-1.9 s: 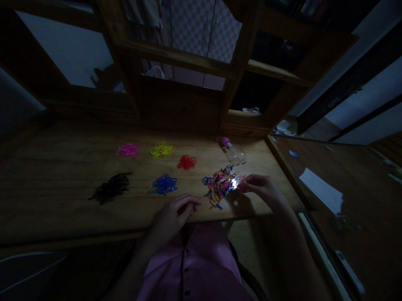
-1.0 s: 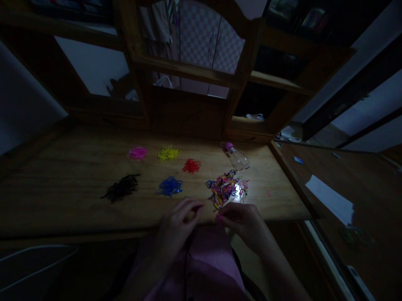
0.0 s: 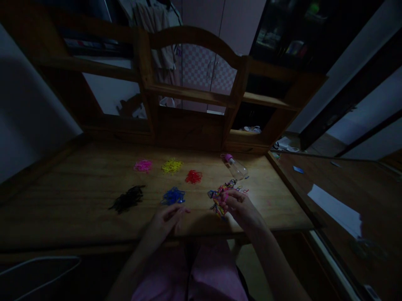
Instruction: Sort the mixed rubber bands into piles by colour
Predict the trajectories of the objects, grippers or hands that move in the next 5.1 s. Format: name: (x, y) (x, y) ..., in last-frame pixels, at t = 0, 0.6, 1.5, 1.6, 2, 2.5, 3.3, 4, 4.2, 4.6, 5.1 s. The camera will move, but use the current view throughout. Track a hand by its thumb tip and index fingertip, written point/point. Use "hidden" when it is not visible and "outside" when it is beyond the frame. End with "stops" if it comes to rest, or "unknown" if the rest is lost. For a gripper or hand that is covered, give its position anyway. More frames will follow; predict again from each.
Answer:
small bunch of pink rubber bands: (224, 197) (138, 162) hidden hidden hidden hidden hidden hidden hidden hidden hidden
left hand: (184, 208)/(188, 212) (189, 220)/(195, 225) (189, 216)/(193, 221) (189, 216)/(193, 221) (186, 213)/(191, 214) stops
right hand: (224, 198)/(224, 196) (140, 165)/(137, 161) (239, 177)/(236, 176) (240, 190)/(236, 187) (239, 192)/(232, 188) (234, 186)/(230, 186) (232, 184)/(229, 184) (240, 196)/(235, 194) (237, 199)/(234, 197) (236, 196)/(235, 195) (246, 192)/(243, 188)

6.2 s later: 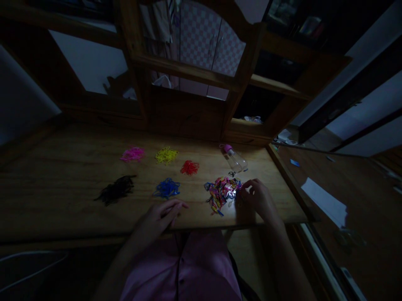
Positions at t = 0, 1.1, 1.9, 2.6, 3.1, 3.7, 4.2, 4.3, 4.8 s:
small bunch of pink rubber bands: (239, 190) (240, 189) (243, 186) (236, 187) (227, 183) (231, 185) (231, 183) (230, 182) (225, 186)
right hand: (244, 190)/(243, 190) (241, 188)/(243, 186) (245, 186)/(246, 184) (237, 191)/(236, 188) (230, 190)/(225, 189) (230, 187)/(231, 190) (232, 187)/(235, 185) (231, 188)/(233, 184) (225, 190)/(226, 190)

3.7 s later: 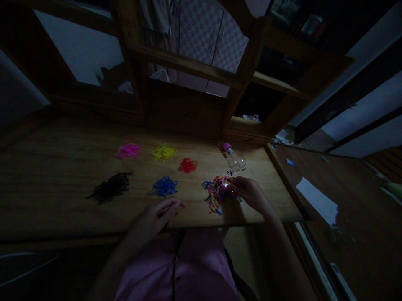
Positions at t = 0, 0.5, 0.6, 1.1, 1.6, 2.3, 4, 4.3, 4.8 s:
small bunch of pink rubber bands: (230, 184) (231, 182) (229, 182) (224, 185) (228, 184) (226, 180) (124, 150) hidden hidden
right hand: (229, 187)/(230, 189) (231, 186)/(233, 184) (229, 187)/(231, 184) (223, 189)/(224, 189) (226, 187)/(229, 190) (231, 178)/(231, 177) unknown

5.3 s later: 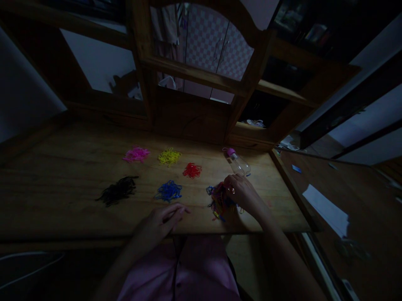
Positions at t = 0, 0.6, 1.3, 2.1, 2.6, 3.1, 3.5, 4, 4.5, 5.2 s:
small bunch of pink rubber bands: (225, 185) (232, 179) (224, 187) (224, 189) (218, 186) (221, 192) (192, 171) (140, 150) hidden hidden
right hand: (231, 188)/(226, 186) (233, 184)/(230, 178) (230, 188)/(226, 185) (225, 195)/(224, 194) (222, 198)/(218, 197) (222, 197)/(223, 196) (193, 173)/(194, 171) (139, 148)/(141, 148) (222, 156)/(219, 159) (232, 210)/(224, 204)

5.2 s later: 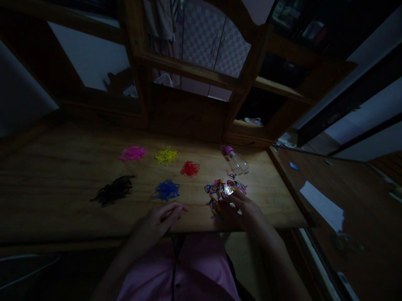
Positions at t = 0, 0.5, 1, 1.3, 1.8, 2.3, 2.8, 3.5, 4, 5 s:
red rubber band: hidden hidden hidden hidden (230, 198) (217, 208) (221, 212) (216, 197) (224, 213) (202, 201)
pink rubber band: hidden hidden hidden hidden (230, 196) (221, 209) (224, 212) (220, 197) (236, 205) (269, 235)
left hand: (180, 209)/(185, 208) (181, 209)/(186, 208) (181, 209)/(186, 210) (181, 209)/(186, 210) (183, 209)/(187, 207) (210, 206)/(217, 203) (219, 215)/(222, 209) (216, 201)/(217, 195) (225, 217)/(224, 211) (188, 256)/(191, 261)
right hand: (230, 208)/(222, 202) (228, 209)/(220, 202) (226, 206)/(220, 202) (226, 204)/(220, 201) (230, 198)/(231, 196) (225, 214)/(219, 207) (228, 216)/(224, 213) (226, 201)/(218, 198) (242, 208)/(235, 207) (277, 242)/(271, 238)

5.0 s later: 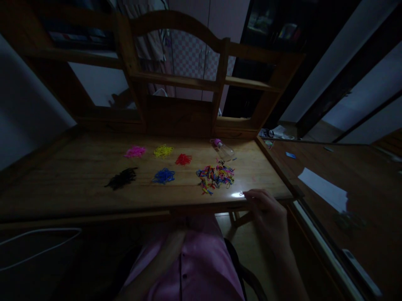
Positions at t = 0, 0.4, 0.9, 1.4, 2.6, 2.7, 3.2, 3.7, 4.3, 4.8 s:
pink rubber band: (244, 194) (236, 182) (209, 169) (144, 147) hidden hidden hidden hidden hidden hidden
left hand: (188, 235)/(191, 239) (182, 176)/(185, 179) (176, 165)/(179, 162) (179, 190)/(182, 196) (206, 167)/(209, 167) (212, 166)/(215, 165) (222, 170)/(225, 172) stops
right hand: (250, 199)/(245, 196) (239, 185)/(239, 179) (212, 169)/(214, 168) (145, 147)/(144, 146) (248, 168)/(241, 173) stops

